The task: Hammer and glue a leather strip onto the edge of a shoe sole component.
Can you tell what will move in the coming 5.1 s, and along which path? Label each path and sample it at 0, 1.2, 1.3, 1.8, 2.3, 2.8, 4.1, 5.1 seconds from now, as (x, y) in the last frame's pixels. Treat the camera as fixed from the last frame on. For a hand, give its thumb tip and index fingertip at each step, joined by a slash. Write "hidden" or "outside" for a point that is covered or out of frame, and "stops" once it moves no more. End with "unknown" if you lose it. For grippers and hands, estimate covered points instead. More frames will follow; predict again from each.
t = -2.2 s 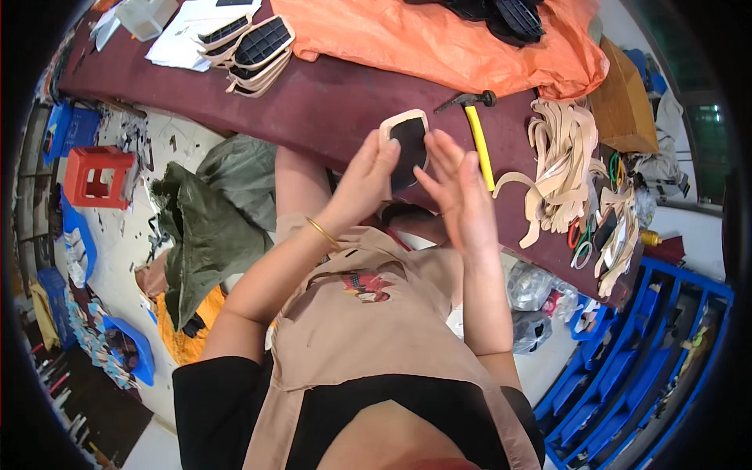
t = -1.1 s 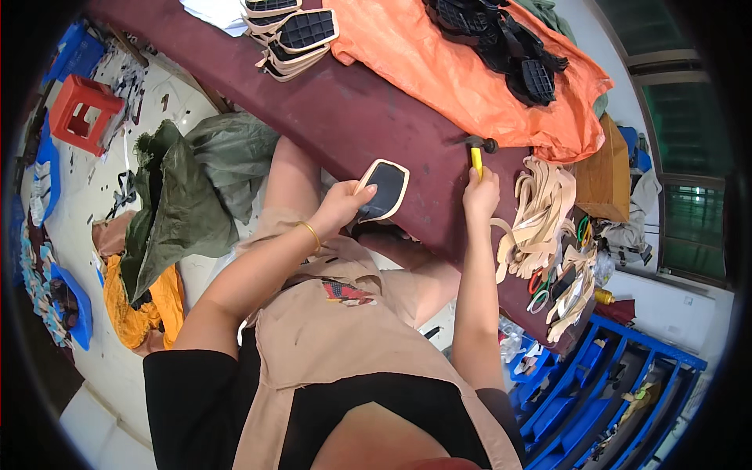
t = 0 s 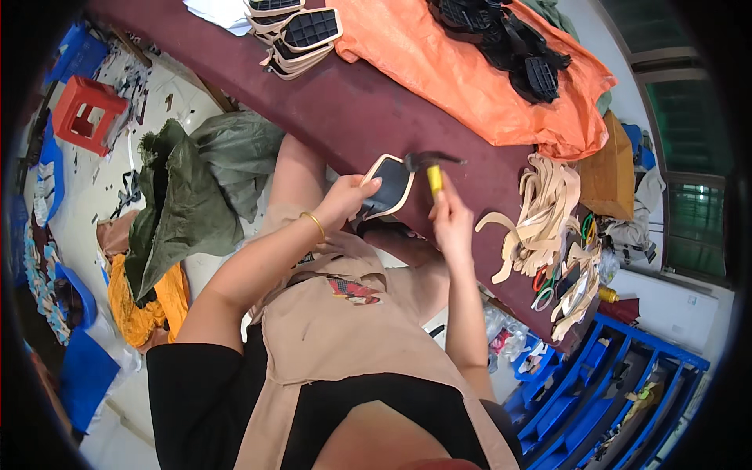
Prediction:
black sole piece with beige trim: (387, 186) (419, 158) (423, 146) (401, 156) (390, 141) (396, 162) (390, 129) (387, 130)
yellow-handled claw hammer: (436, 183) (470, 175) (470, 175) (470, 175) (472, 158) (420, 220) (429, 132) (446, 152)
left hand: (380, 177)/(382, 189) (420, 182)/(412, 182) (410, 182)/(406, 176) (393, 139)/(392, 138) (388, 124)/(374, 118) (388, 154)/(384, 142) (393, 166)/(393, 158) (383, 158)/(383, 154)
right hand: (439, 192)/(444, 173) (442, 182)/(426, 194) (432, 175)/(411, 181) (435, 167)/(387, 193) (469, 177)/(474, 161) (424, 233)/(429, 216) (432, 146)/(439, 125) (443, 165)/(449, 146)

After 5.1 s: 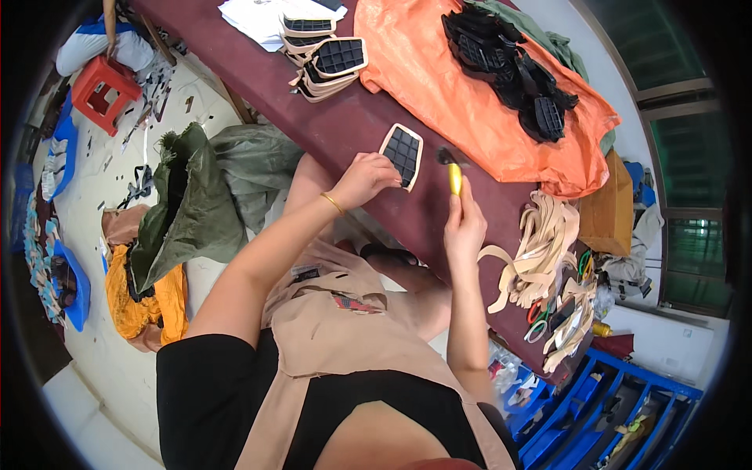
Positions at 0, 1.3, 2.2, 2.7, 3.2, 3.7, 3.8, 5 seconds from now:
black sole piece with beige trim: (401, 156) (337, 44) (346, 48) stops
beige leather strip: (501, 253) (501, 253) (501, 253) (512, 260) (491, 251) (469, 224) (480, 227) (445, 254)
left hand: (395, 183)/(395, 180) (325, 50)/(327, 18) (352, 178)/(353, 160) (345, 177)/(349, 155) (482, 263)/(482, 267) (449, 158)/(463, 161) (442, 168)/(458, 171) (405, 202)/(426, 206)
right hand: (451, 194)/(458, 176) (449, 184)/(458, 173) (455, 185)/(465, 173) (511, 283)/(518, 277) (495, 263)/(497, 257) (483, 278)/(490, 262) (498, 279)/(508, 260) (467, 246)/(461, 240)

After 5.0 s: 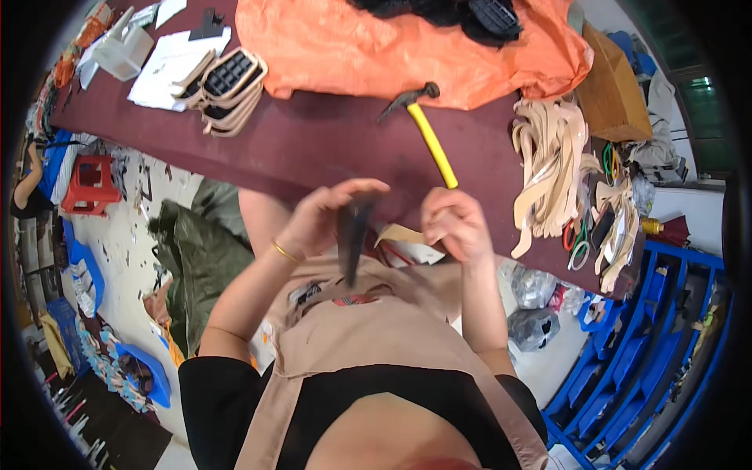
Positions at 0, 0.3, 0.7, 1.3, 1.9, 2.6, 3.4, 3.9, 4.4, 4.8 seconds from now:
beige leather strip: (408, 236) (394, 281) (421, 243) (408, 294) (400, 290) (389, 273) (395, 270) (389, 265) (385, 268) (389, 281)
black gridded sole piece: (355, 235) (362, 310) (355, 271) (378, 312) (377, 307) (377, 311) (366, 289) (360, 281) (360, 281) (365, 286)
left hand: (347, 197)/(379, 186) (365, 310)/(367, 282) (354, 267)/(369, 238) (379, 296)/(383, 284) (377, 284)/(372, 276) (375, 281)/(379, 261) (356, 249)/(358, 243) (349, 239)/(352, 233) (361, 242)/(362, 237) (374, 244)/(386, 244)
right hand: (440, 212)/(431, 208) (389, 274)/(379, 267) (429, 244)/(425, 235) (409, 275)/(402, 277) (396, 272)/(387, 273) (384, 290)/(390, 276) (399, 263)/(402, 260) (393, 261)/(392, 264) (387, 272)/(397, 272) (379, 262)/(400, 282)

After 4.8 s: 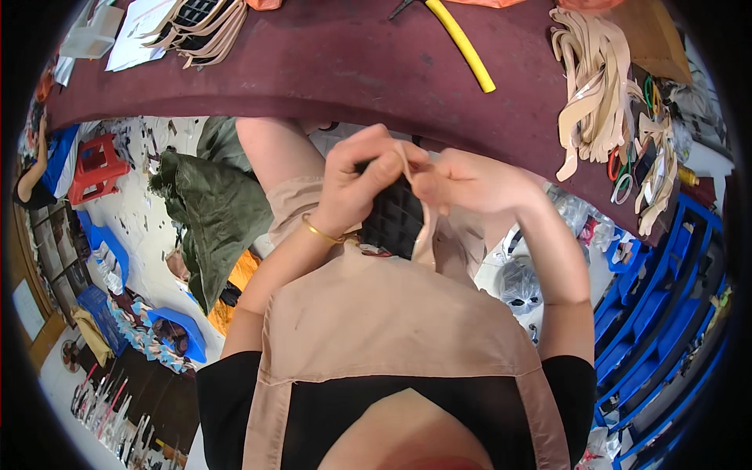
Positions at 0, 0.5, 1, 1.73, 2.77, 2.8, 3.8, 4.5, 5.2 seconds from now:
beige leather strip: (423, 206) (419, 131) (401, 70) (413, 61) (438, 83) (437, 83) (370, 53) (334, 6) (339, 14)
black gridded sole piece: (392, 214) (385, 153) (380, 93) (402, 74) (369, 124) (368, 125) (352, 111) (322, 83) (326, 83)
left hand: (402, 158)/(417, 158) (340, 92)/(358, 93) (366, 49)/(369, 31) (374, 73)/(390, 55) (400, 106)/(378, 89) (397, 110)/(374, 93) (324, 72)/(339, 71) (276, 33)/(303, 35) (282, 41)/(310, 42)
right hand: (411, 182)/(437, 206) (441, 124)/(411, 155) (411, 83)/(418, 71) (421, 55)/(454, 68) (497, 88)/(492, 77) (499, 90)/(495, 79) (407, 91)/(408, 94) (398, 81)/(358, 102) (436, 80)/(435, 86)

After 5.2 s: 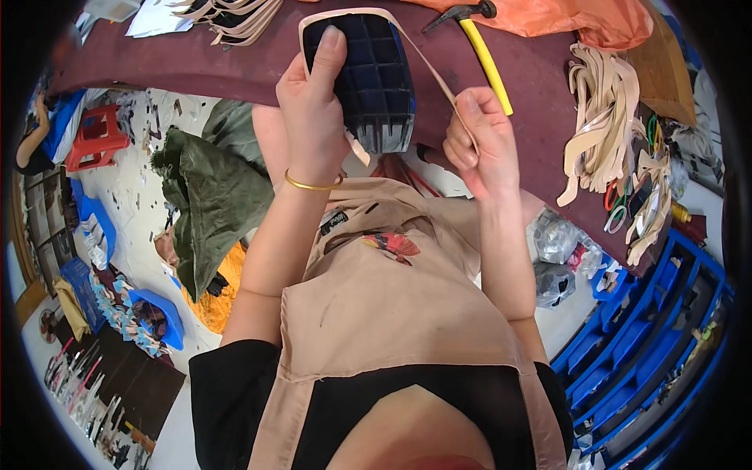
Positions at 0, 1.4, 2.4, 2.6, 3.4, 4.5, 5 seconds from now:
yellow-handled claw hammer: (483, 58) (483, 58) (483, 58) (483, 58) (483, 58) (490, 48) (499, 70)
beige leather strip: (390, 18) (484, 58) (425, 18) (438, 36) (466, 80) (421, 75) (421, 71)
black gridded sole piece: (367, 82) (474, 109) (441, 80) (451, 99) (448, 141) (418, 111) (418, 108)
left hand: (333, 33)/(357, 39) (433, 74)/(411, 62) (428, 42)/(421, 52) (444, 59)/(441, 65) (453, 73)/(447, 104) (403, 125)/(407, 138) (402, 124)/(408, 133)
right hand: (469, 97)/(466, 103) (482, 134)/(458, 145) (457, 96)/(440, 95) (483, 82)/(447, 96) (481, 81)/(463, 102) (484, 56)/(504, 50) (497, 98)/(498, 77)

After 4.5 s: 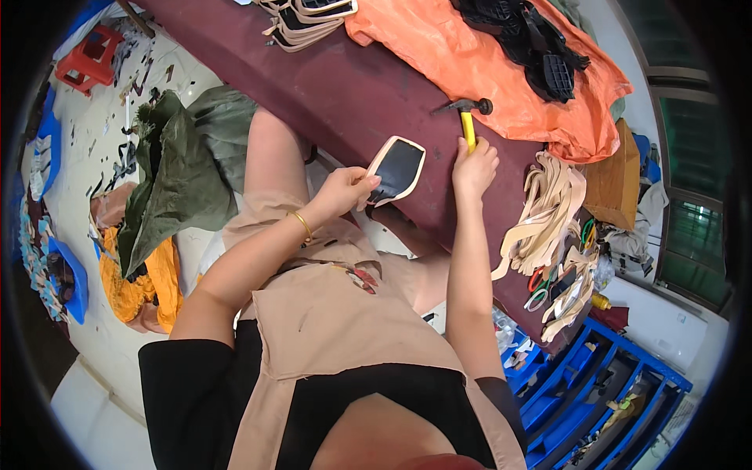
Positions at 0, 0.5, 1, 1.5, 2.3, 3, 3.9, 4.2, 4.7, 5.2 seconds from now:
yellow-handled claw hammer: (470, 135) (477, 157) (437, 147) (444, 222) (498, 178) (498, 170) stops
beige leather strip: (409, 141) (410, 137) (411, 139) (409, 133) (426, 91) (488, 151) (453, 167) (453, 174) (510, 190) (466, 84)
black gridded sole piece: (395, 170) (395, 168) (395, 168) (400, 164) (419, 126) (459, 186) (433, 214) (437, 213) (472, 214) (411, 89)
left hand: (378, 178)/(376, 190) (378, 177)/(378, 186) (379, 174)/(377, 187) (384, 171)/(382, 186) (411, 147)/(398, 158) (423, 191)/(414, 208) (442, 195)/(455, 160) (447, 239)/(461, 171) (441, 279)/(423, 255) (364, 91)/(356, 101)
right hand: (462, 141)/(480, 140) (467, 178)/(472, 162) (449, 160)/(452, 143) (442, 237)/(455, 219) (482, 186)/(500, 174) (471, 176)/(471, 163) (472, 180)/(445, 165) (467, 181)/(441, 171) (493, 192)/(475, 182) (485, 190)/(471, 152)

